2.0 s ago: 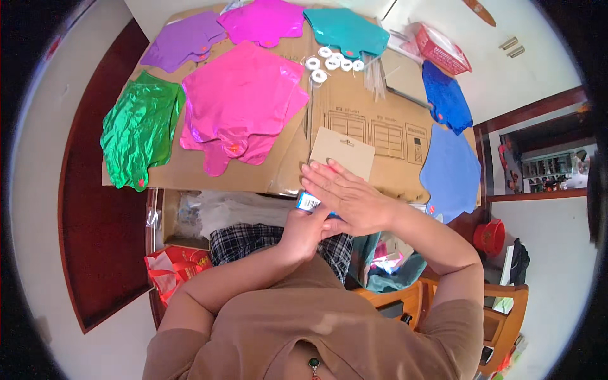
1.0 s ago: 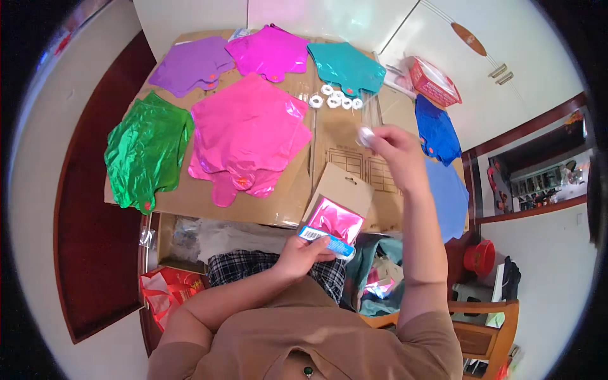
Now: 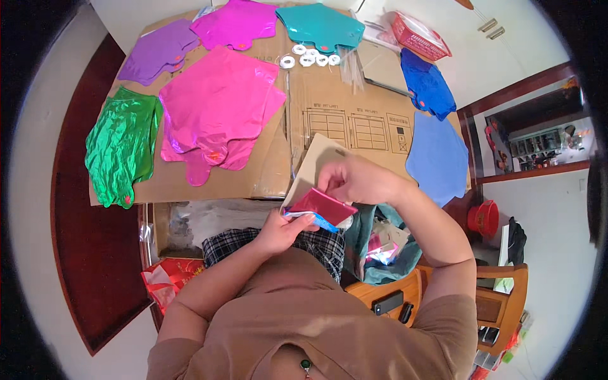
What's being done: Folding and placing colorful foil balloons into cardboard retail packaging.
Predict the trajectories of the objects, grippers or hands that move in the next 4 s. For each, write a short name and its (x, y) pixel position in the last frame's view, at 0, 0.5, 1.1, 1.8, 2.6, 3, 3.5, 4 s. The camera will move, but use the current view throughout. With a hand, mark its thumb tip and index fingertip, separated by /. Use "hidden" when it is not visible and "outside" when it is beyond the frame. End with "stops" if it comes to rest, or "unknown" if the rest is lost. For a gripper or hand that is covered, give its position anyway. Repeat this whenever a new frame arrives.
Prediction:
cardboard card with folded pink balloon: (317, 192) (318, 187) (323, 174) (322, 182) (323, 182) (324, 191) (314, 210) (350, 204)
clear plastic sleeve: hidden hidden hidden (378, 28) (378, 29) (357, 65) (321, 113) (321, 113)
left hand: (310, 215)/(318, 213) (313, 213)/(318, 212) (313, 203)/(316, 198) (308, 209)/(311, 208) (310, 207)/(314, 210) (310, 221)/(315, 223) (301, 241)/(310, 240) (330, 258)/(331, 256)
right hand: (329, 196)/(323, 194) (330, 191)/(328, 189) (315, 202)/(298, 170) (378, 32)/(385, 35) (393, 35)/(395, 39) (380, 81)/(383, 82) (371, 202)/(373, 205) (360, 220)/(355, 218)

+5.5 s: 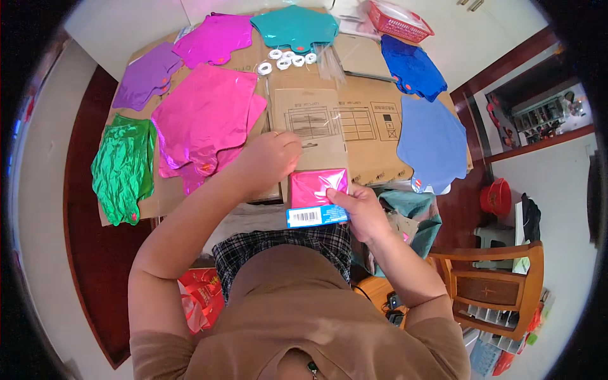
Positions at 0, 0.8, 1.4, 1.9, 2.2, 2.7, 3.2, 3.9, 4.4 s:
cardboard card with folded pink balloon: (317, 182) (308, 178) (307, 190) (308, 194) (302, 189) (301, 183) (298, 178) (300, 172) (293, 168)
clear plastic sleeve: (308, 128) (298, 132) (293, 146) (296, 151) (297, 154) (298, 154) (295, 156) (296, 152) (289, 157)
left hand: (294, 163)/(296, 154) (281, 181)/(286, 171) (294, 190)/(296, 177) (298, 200)/(307, 182) (271, 202)/(282, 186) (286, 200)/(297, 197) (268, 193)/(296, 190) (301, 202)/(307, 197) (282, 206)/(290, 201)
right hand: (331, 190)/(324, 190) (320, 183)/(323, 179) (309, 199)/(314, 198) (309, 202)/(316, 204) (314, 193)/(319, 197) (311, 192)/(318, 193) (317, 220)/(308, 196) (320, 212)/(310, 191) (315, 214)/(294, 194)

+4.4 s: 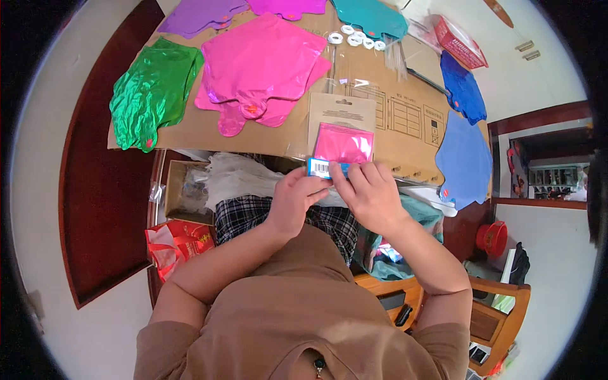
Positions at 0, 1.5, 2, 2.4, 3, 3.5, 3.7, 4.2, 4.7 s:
cardboard card with folded pink balloon: (342, 138) (354, 153) (355, 147) (354, 144) (346, 146) (342, 144) (345, 149) (345, 164) (342, 162)
clear plastic sleeve: (342, 125) (354, 152) (354, 150) (353, 148) (346, 148) (342, 146) (345, 152) (345, 164) (342, 162)
left hand: (319, 173)/(327, 170) (320, 178)/(325, 179) (325, 172)/(325, 179) (331, 179)/(336, 176) (327, 152)/(341, 143) (334, 160)/(341, 148) (334, 162)/(341, 149) (330, 108)/(337, 111) (334, 108)/(329, 113)
right hand: (350, 190)/(338, 163) (361, 187)/(360, 190) (369, 182)/(364, 195) (363, 189)/(358, 183) (390, 188)/(384, 177) (384, 185)/(377, 175) (381, 189)/(376, 178) (381, 202)/(378, 188) (376, 200)/(371, 188)

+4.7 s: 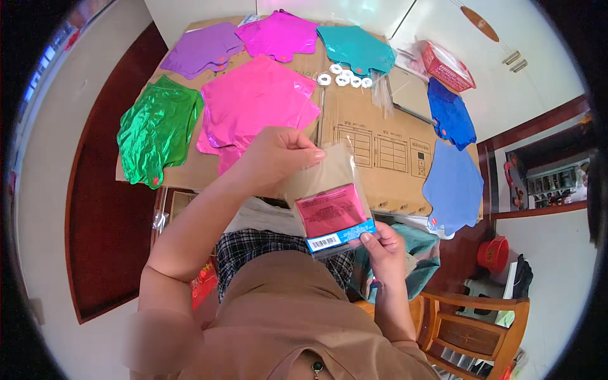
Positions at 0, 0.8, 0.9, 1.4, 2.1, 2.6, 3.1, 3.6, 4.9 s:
cardboard card with folded pink balloon: (330, 202) (333, 195) (334, 196) (336, 188) (342, 176) (344, 162) (345, 161) (354, 165) (346, 161)
clear plastic sleeve: (330, 202) (333, 197) (334, 197) (335, 190) (341, 182) (343, 164) (345, 164) (353, 168) (345, 164)
clear plastic straw: hidden hidden hidden hidden hidden (387, 106) (387, 217) (383, 221) hidden
left hand: (319, 155)/(316, 159) (315, 145)/(320, 142) (315, 151)/(323, 145) (330, 231)/(329, 208) (310, 204)/(299, 172) (337, 201)/(338, 186) (338, 198)/(341, 191) (348, 199)/(354, 191) (341, 205)/(351, 196)
right hand: (363, 235)/(359, 224) (366, 228)/(365, 218) (366, 228)/(365, 219) (357, 226)/(356, 220) (358, 216)/(355, 220) (389, 116)/(395, 124) (401, 248)/(405, 246) (389, 246)/(395, 250) (384, 209)/(389, 205)

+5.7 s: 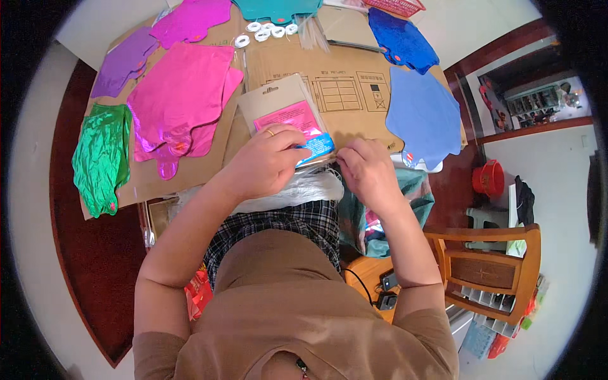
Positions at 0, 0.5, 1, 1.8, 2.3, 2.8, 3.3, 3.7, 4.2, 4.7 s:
cardboard card with folded pink balloon: (286, 120) (287, 120) (288, 121) (287, 119) (288, 120) (286, 127) (280, 125) (282, 120) (283, 116) (392, 186)
clear plastic sleeve: (287, 123) (288, 123) (289, 124) (288, 122) (288, 123) (286, 129) (280, 126) (282, 121) (283, 116) (392, 186)
thin adhesive backing strip: hidden hidden hidden (315, 162) (278, 249) hidden hidden hidden hidden hidden
left hand: (292, 162)/(307, 153) (288, 160)/(307, 153) (289, 160)/(308, 152) (287, 159)/(306, 152) (283, 157)/(305, 151) (267, 184)/(277, 162) (261, 177)/(258, 169) (253, 160)/(262, 132) (290, 179)/(313, 143) (241, 184)/(243, 175)
right hand: (344, 161)/(346, 158) (336, 220)/(335, 216) (347, 169)/(345, 161) (342, 167)/(339, 156) (308, 273)/(309, 269) (344, 169)/(346, 154) (318, 166)/(320, 150) (314, 150)/(328, 150) (352, 142)/(362, 156) (402, 205)/(402, 201)

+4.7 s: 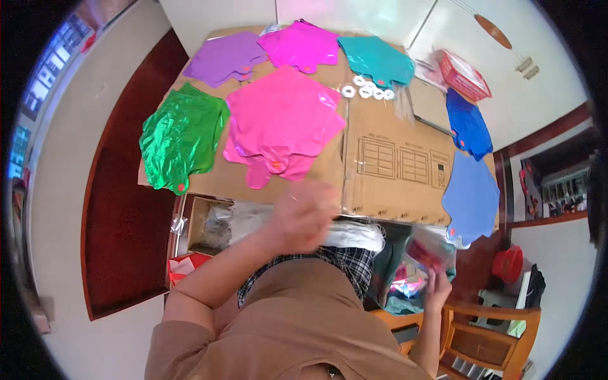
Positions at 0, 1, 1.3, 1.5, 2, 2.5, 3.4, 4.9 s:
cardboard card with folded pink balloon: (429, 252) hidden hidden hidden hidden hidden hidden (417, 266)
clear plastic sleeve: (429, 252) hidden hidden hidden hidden hidden hidden (417, 266)
pink star foil balloon: (283, 116) (284, 98) (287, 97) (284, 96) (194, 64) (291, 102) (335, 139) (436, 140)
left hand: (327, 216)/(335, 211) (299, 122)/(294, 123) (290, 107)/(287, 112) (285, 103)/(284, 109) (147, 55)/(164, 48) (298, 116)/(295, 112) (332, 145)/(333, 134) (250, 114)/(241, 105)
right hand: (432, 270)/(433, 267) (316, 115)/(324, 127) (322, 132)/(334, 135) (322, 127)/(335, 115) (303, 135)/(307, 112) (358, 74)/(329, 89) (387, 143)/(408, 128) (421, 142)/(423, 142)

